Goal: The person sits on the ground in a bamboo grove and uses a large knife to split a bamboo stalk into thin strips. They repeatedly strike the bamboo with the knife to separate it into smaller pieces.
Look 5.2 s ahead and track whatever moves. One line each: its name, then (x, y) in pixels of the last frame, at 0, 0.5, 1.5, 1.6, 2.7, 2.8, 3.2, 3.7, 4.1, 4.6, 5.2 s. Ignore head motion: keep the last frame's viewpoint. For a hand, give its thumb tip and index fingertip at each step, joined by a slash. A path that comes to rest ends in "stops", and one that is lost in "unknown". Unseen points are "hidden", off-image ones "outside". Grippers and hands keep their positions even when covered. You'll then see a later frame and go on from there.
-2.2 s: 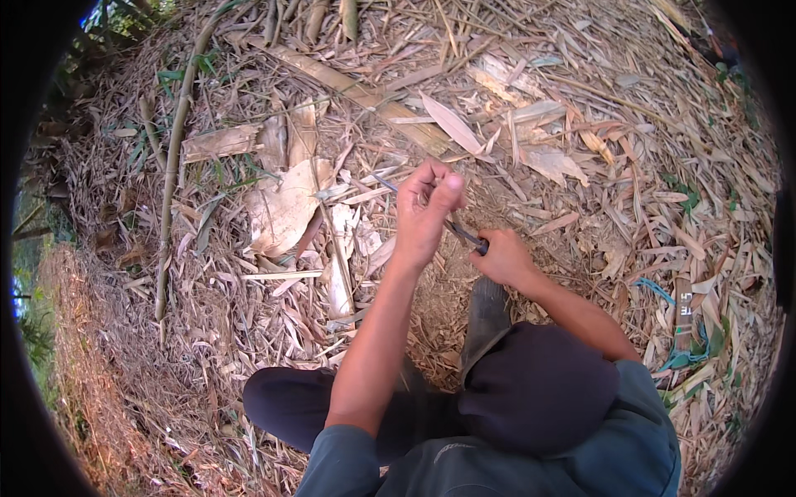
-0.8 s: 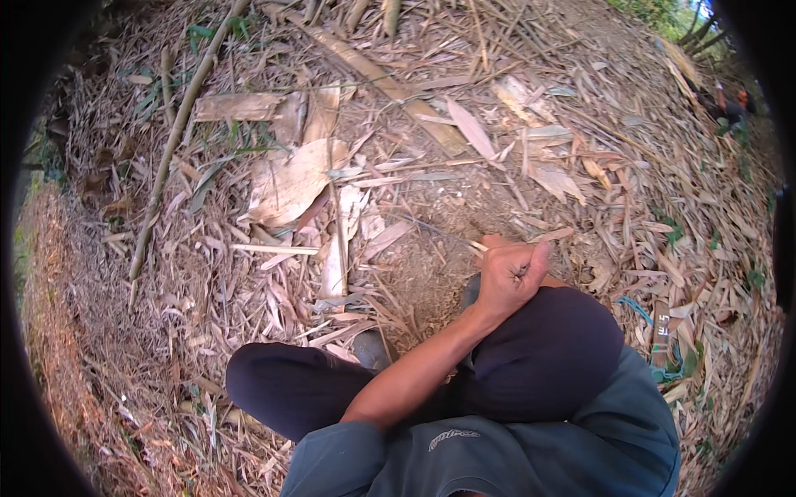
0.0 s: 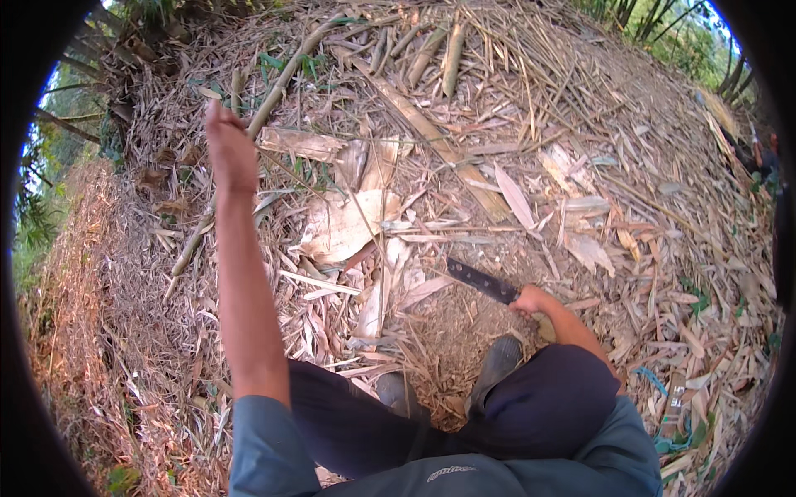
large knife with holes in the blade: (490, 286) (511, 227) (344, 190) (326, 180) (355, 205) (389, 236) (428, 233) (282, 329) (293, 250) (285, 321) (279, 286)
thin bamboo strip: (284, 166) (324, 230) (285, 264) (291, 259) (328, 233) (356, 194) (429, 200) (282, 265) (295, 316) (267, 301) (297, 350)
left hand: (203, 104)/(223, 120) (185, 242)/(199, 243) (203, 248)/(224, 235) (217, 242)/(247, 225) (329, 248)/(343, 238) (355, 258)/(375, 271) (407, 263)/(417, 283) (286, 320)/(306, 331) (297, 361)/(315, 356) (280, 365)/(300, 361) (298, 402)/(318, 399)
right hand: (512, 307)/(519, 311) (542, 266)/(553, 262) (397, 297)/(408, 262) (383, 289)/(394, 256) (433, 216)/(445, 195) (472, 222)/(486, 207) (482, 245)/(500, 237) (314, 291)/(324, 278) (340, 248)/(347, 249) (319, 291)/(327, 283) (328, 280)/(331, 275)

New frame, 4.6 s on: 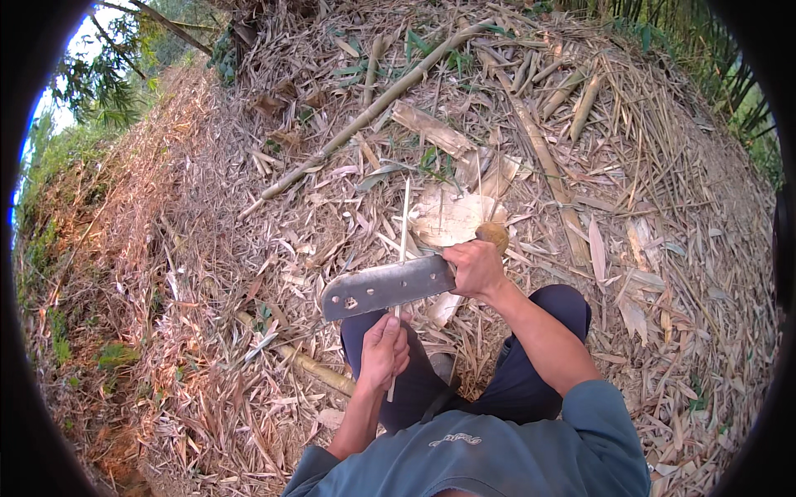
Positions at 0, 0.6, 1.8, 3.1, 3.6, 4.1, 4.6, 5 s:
large knife with holes in the blade: (407, 283) (409, 254) (398, 315) (438, 204) (381, 314) (397, 261) (410, 233) (397, 244)
thin bamboo strip: (402, 263) (412, 309) (391, 286) (370, 297) (386, 284) (392, 315) (393, 331) (378, 337)
left hand: (393, 317)/(409, 318) (396, 350)/(411, 352) (386, 325)/(393, 335) (369, 339)/(379, 347) (384, 325)/(388, 323) (389, 333)/(400, 344) (390, 353)/(399, 361) (372, 363)/(383, 371)
right hand: (444, 270)/(452, 267) (451, 264)/(456, 261) (438, 284)/(444, 278) (452, 242)/(465, 244) (418, 292)/(430, 287) (439, 270)/(444, 269) (443, 253)/(454, 251) (429, 265)/(440, 262)

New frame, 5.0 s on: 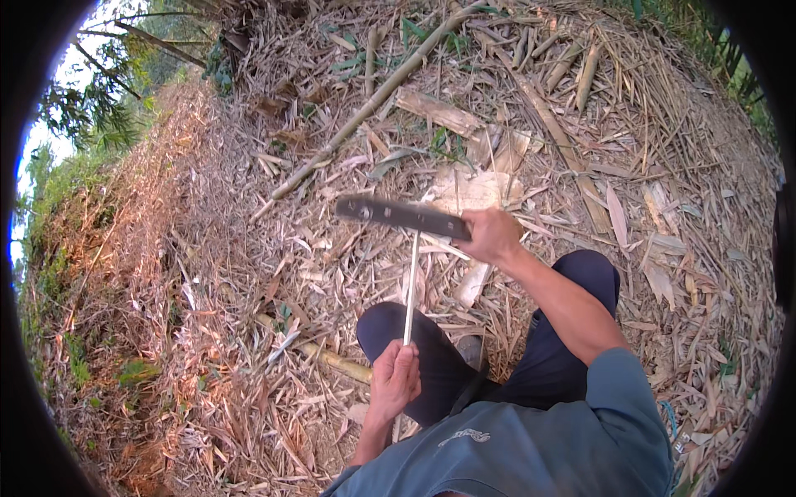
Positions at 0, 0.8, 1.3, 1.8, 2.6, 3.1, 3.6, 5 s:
large knife with holes in the blade: (420, 220) (404, 284) (396, 278) (392, 319) (375, 302) (397, 208) (375, 299) (389, 298)
thin bamboo strip: (409, 317) (408, 312) (395, 310) (400, 290) (388, 270) (368, 277) (374, 269) (384, 320)
left hand: (405, 346)/(417, 353) (408, 340)/(417, 350) (384, 314)/(406, 313) (401, 321)/(412, 313) (388, 317)/(400, 312) (366, 309)/(379, 309) (371, 298)/(384, 305) (381, 337)/(393, 345)
right hand: (455, 239)/(466, 235) (447, 257)/(453, 253) (446, 271)/(457, 264) (439, 296)/(439, 285) (430, 287)/(430, 280) (435, 236)/(444, 236) (432, 281)/(431, 273) (435, 291)/(437, 283)

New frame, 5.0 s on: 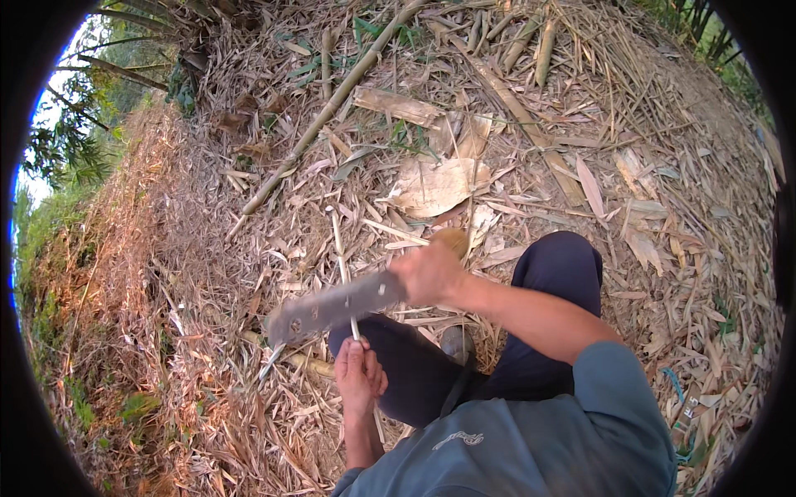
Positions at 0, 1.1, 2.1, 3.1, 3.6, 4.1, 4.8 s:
large knife with holes in the blade: (357, 299) (371, 210) (349, 270) (374, 201) (358, 230) (384, 189) (374, 246)
thin bamboo strip: (353, 323) (359, 305) (368, 295) (388, 334) (375, 326) (325, 293) (309, 295)
left hand: (352, 341)/(366, 347) (350, 313)/(378, 310) (359, 295)/(374, 294) (387, 352)/(405, 352) (374, 344)/(392, 346) (337, 309)/(346, 303) (334, 287)/(334, 279)
right hand: (403, 287)/(404, 278) (387, 250)/(410, 263) (404, 274)/(411, 261) (417, 223)/(434, 220) (413, 242)/(422, 242) (408, 231)/(420, 234) (420, 261)/(431, 247)

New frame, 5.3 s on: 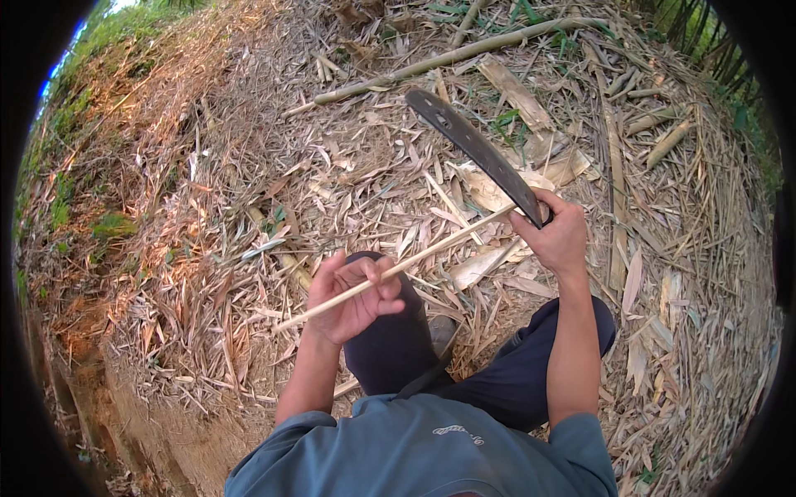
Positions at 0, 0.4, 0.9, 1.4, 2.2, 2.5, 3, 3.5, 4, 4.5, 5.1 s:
large knife with holes in the blade: (488, 162) (500, 155) (396, 278) (406, 250) (392, 222) (379, 290) (417, 212) (444, 182) (446, 183) (425, 180) (380, 266)
thin bamboo strip: (396, 270) (403, 260) (424, 231) (414, 229) (377, 249) (395, 241) (397, 252) (415, 275) (402, 263) (361, 257) (404, 234)
left hand: (339, 257)/(380, 267) (389, 278)/(416, 280) (413, 286)/(415, 282) (403, 282)/(407, 272) (373, 281)/(383, 264) (381, 296)/(388, 264) (386, 295)/(395, 272) (399, 323)/(410, 302) (380, 318)/(394, 300) (348, 293)/(367, 275) (384, 296)/(398, 277)
right hand: (517, 218)/(527, 193) (523, 213)/(543, 186) (451, 270)/(467, 264) (464, 239)/(470, 235) (450, 244)/(463, 241) (424, 274)/(440, 268) (457, 238)/(476, 237) (476, 217)/(486, 218) (487, 212)/(493, 204) (463, 218)/(470, 214) (431, 259)/(441, 253)

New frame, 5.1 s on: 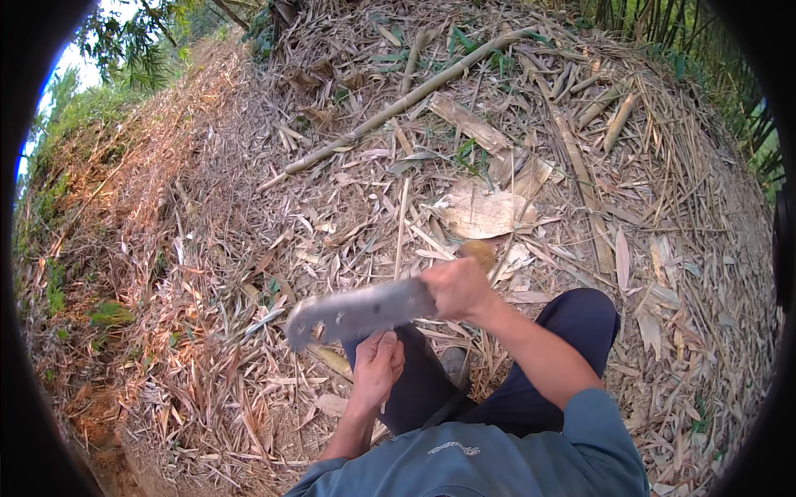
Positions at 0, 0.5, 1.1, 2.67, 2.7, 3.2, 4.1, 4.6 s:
large knife with holes in the blade: (382, 308) (482, 145) (423, 296) (424, 258) (421, 265) (436, 203) (396, 298) (460, 181)
thin bamboo strip: (397, 273) (377, 278) (434, 237) (422, 230) (427, 236) (440, 305) (409, 259) (423, 315)
left hand: (392, 332)/(401, 314) (385, 330)/(382, 307) (435, 289)/(438, 289) (421, 292)/(432, 305) (420, 291)/(432, 304) (426, 347)/(435, 362) (407, 308)/(415, 293) (416, 365)/(426, 346)
right hand: (427, 291)/(435, 283) (484, 189)/(487, 198) (452, 276)/(470, 253) (460, 251)/(477, 242) (458, 254)/(475, 245) (477, 215)/(485, 220) (444, 266)/(449, 261) (477, 210)/(485, 216)

